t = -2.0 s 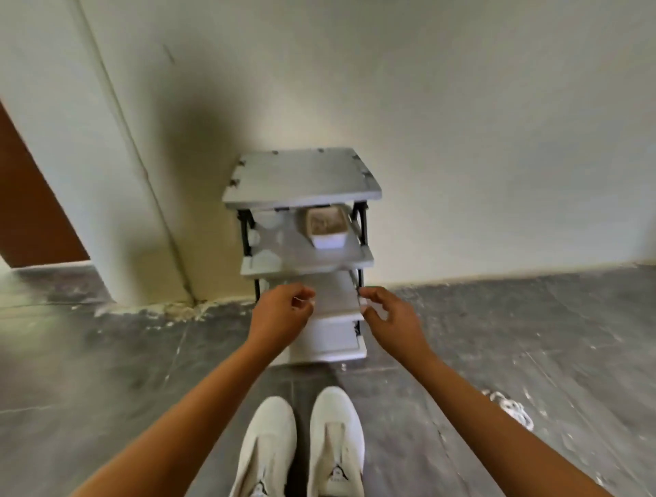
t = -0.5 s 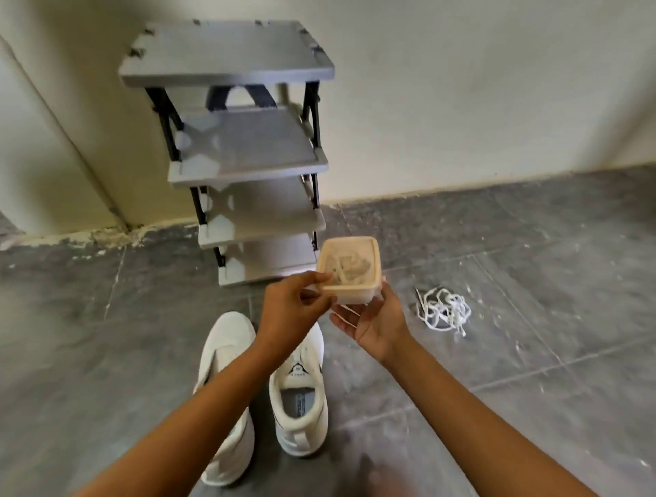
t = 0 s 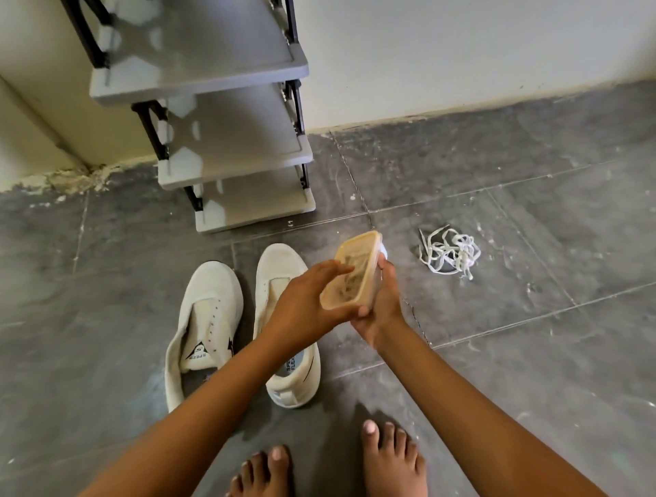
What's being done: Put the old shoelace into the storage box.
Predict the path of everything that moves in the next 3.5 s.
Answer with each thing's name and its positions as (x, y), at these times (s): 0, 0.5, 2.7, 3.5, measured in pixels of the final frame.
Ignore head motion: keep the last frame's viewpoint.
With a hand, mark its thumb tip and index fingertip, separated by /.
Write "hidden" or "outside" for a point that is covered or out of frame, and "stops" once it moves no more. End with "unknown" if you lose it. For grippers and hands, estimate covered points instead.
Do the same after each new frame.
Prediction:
white plastic storage box: (364, 277) (365, 276) (266, 282) (147, 298)
translucent orange-rimmed lid: (354, 271) (352, 264) (355, 299) (355, 299)
beige flat shoelace: hidden hidden (271, 280) (74, 291)
beige bundled shoelace: hidden hidden (271, 280) (74, 291)
left hand: (369, 307)/(356, 264) (367, 294)/(358, 257) (269, 305)/(266, 261) (67, 308)/(66, 296)

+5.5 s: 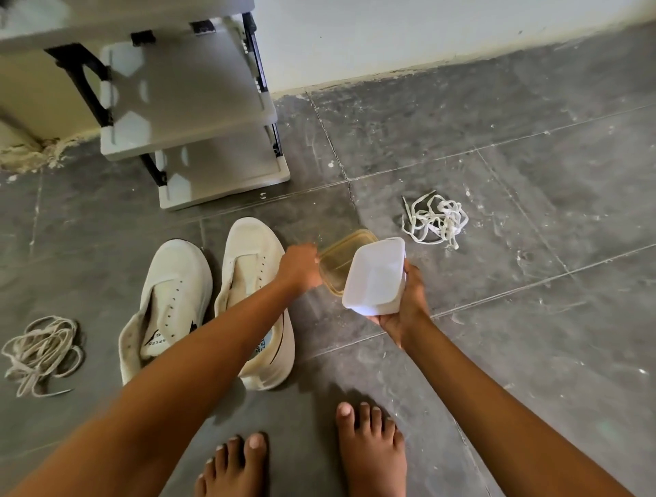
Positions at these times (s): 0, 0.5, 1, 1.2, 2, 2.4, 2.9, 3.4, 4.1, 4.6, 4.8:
white plastic storage box: hidden hidden (334, 260) (326, 261) (306, 244) (296, 247) (293, 270) (264, 230) outside outside outside
translucent orange-rimmed lid: (343, 260) (350, 262) (324, 234) (316, 232) (307, 234) (299, 242) (295, 268) (266, 227) outside outside outside
left hand: (317, 276)/(315, 259) (345, 278)/(329, 253) (309, 256)/(326, 213) (305, 268)/(319, 225) (277, 255)/(283, 236) (274, 264)/(284, 268) (257, 216)/(276, 237) (242, 229)/(244, 226) outside outside (55, 19)/(54, 16)

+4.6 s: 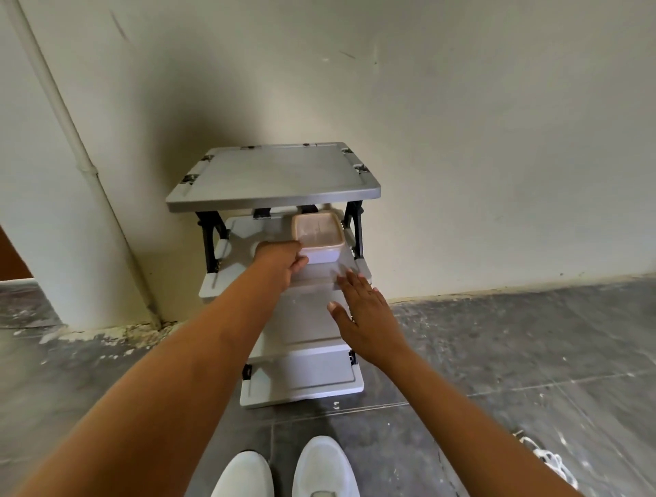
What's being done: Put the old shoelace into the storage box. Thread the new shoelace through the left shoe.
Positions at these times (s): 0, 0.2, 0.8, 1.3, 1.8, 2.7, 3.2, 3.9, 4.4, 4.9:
beige flat shoelace: outside outside outside outside outside (280, 455) (292, 440) (304, 383) (297, 403) (282, 445)
left hand: (302, 244)/(298, 244) (255, 294)/(258, 296) outside outside outside (240, 344)/(239, 323) (253, 348)/(262, 355) (211, 330)/(221, 324) (229, 339)/(236, 345) (248, 347)/(252, 351)
right hand: (330, 299)/(337, 267) (297, 334)/(305, 298) outside outside (57, 373)/(91, 314) (294, 335)/(295, 342) (298, 352)/(307, 359) (321, 349)/(308, 327) (296, 336)/(298, 337) (288, 327)/(290, 328)

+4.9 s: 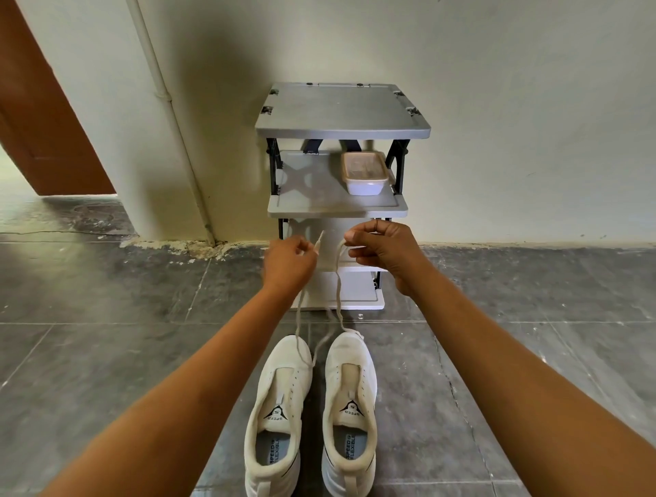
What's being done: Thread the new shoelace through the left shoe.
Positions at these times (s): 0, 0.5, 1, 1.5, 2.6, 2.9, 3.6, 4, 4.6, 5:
beige flat shoelace: (336, 313) (343, 273) (329, 324) (344, 316) (314, 315) (325, 323) (321, 320) (310, 328) (317, 319) (325, 332)
left hand: (310, 249)/(313, 253) (309, 261)/(314, 267) (327, 266)/(330, 271) (305, 276)/(311, 281) (327, 263)/(322, 252) (340, 276)/(336, 269) (333, 278)/(329, 273) (328, 287)/(327, 281) (315, 258)/(312, 259) (315, 237)/(320, 243)
right hand: (347, 234)/(349, 234) (425, 230)/(427, 224) (333, 282)/(331, 278) (391, 272)/(378, 275) (337, 280)/(331, 285) (348, 250)/(339, 251) (352, 263)/(341, 257) (339, 258)/(338, 265) (349, 233)/(347, 239) (336, 244)/(333, 240)

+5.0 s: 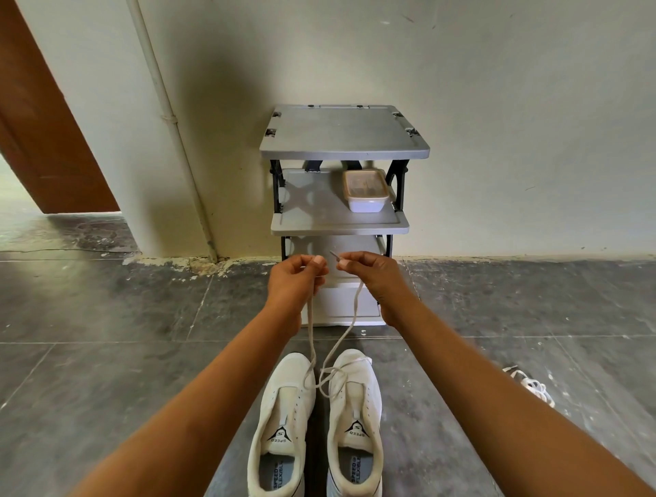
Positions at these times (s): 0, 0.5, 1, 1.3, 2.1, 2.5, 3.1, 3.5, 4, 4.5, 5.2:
beige flat shoelace: (330, 350) (328, 333) (326, 328) (326, 331) (320, 300) (326, 306) (324, 304) (309, 295) (302, 301) (310, 319) (306, 401)
left hand: (319, 255)/(324, 260) (314, 260)/(318, 251) (318, 259)/(319, 254) (317, 258)/(318, 255) (224, 262)/(227, 257) (292, 275)/(302, 277) (303, 286)/(304, 297) (268, 277)/(273, 286) (228, 275)/(233, 279) (222, 296)/(229, 303) (291, 349)/(300, 344)
right hand: (340, 262)/(336, 257) (327, 264)/(325, 260) (326, 260)/(322, 255) (322, 262)/(320, 259) (376, 312)/(369, 330) (358, 289)/(351, 303) (346, 324)/(350, 336) (384, 324)/(381, 321) (407, 334)/(404, 350) (425, 342)/(434, 365) (292, 361)/(288, 376)

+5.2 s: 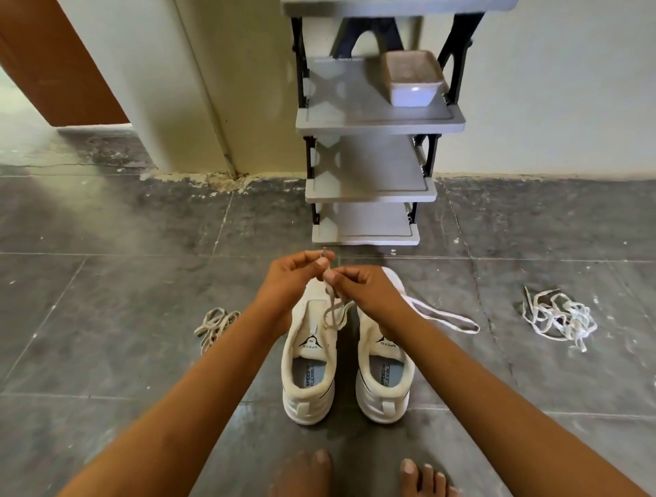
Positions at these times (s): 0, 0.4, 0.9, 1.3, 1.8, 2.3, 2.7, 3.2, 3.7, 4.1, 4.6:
beige flat shoelace: (340, 313) (348, 316) (396, 298) (386, 295) (381, 294) stops
left hand: (323, 261)/(332, 257) (311, 276)/(311, 272) (311, 315)/(302, 304) (287, 315)/(303, 311) (288, 313)/(306, 308) (295, 311)/(302, 307) (288, 312)/(302, 301) (300, 310)/(301, 310) (284, 326)/(304, 311) (285, 322)/(306, 310) (301, 312)/(303, 310)
right hand: (325, 272)/(321, 287) (353, 297)/(357, 277) (319, 301)/(318, 300) (316, 307)/(314, 315) (314, 306)/(314, 311) (308, 302)/(314, 307) (308, 305)/(311, 304) (308, 303)/(311, 306) (316, 308)/(315, 311) (315, 307)/(316, 311) (309, 305)/(310, 312)

